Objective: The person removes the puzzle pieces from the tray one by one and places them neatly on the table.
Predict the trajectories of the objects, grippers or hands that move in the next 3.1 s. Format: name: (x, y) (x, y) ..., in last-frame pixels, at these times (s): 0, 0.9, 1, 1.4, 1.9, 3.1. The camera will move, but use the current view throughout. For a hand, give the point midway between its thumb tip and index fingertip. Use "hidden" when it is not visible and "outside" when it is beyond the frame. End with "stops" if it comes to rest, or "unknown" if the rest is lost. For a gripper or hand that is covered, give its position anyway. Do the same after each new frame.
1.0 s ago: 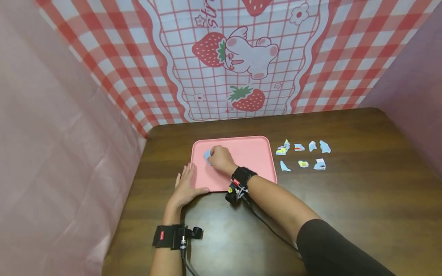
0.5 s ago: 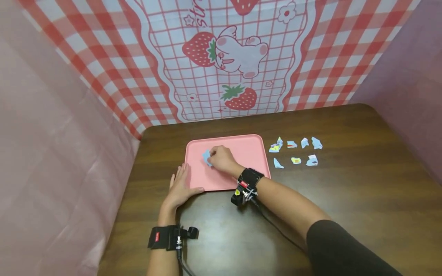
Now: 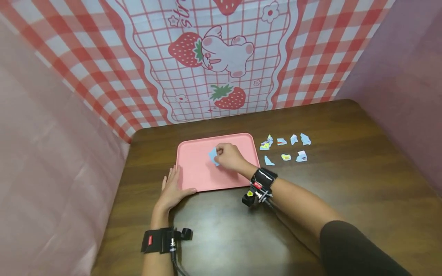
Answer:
light blue puzzle piece: (213, 156) (250, 157) (255, 157) (277, 158) (309, 156) hidden
right hand: (221, 157) (257, 156) (262, 156) (282, 154) (313, 152) unknown

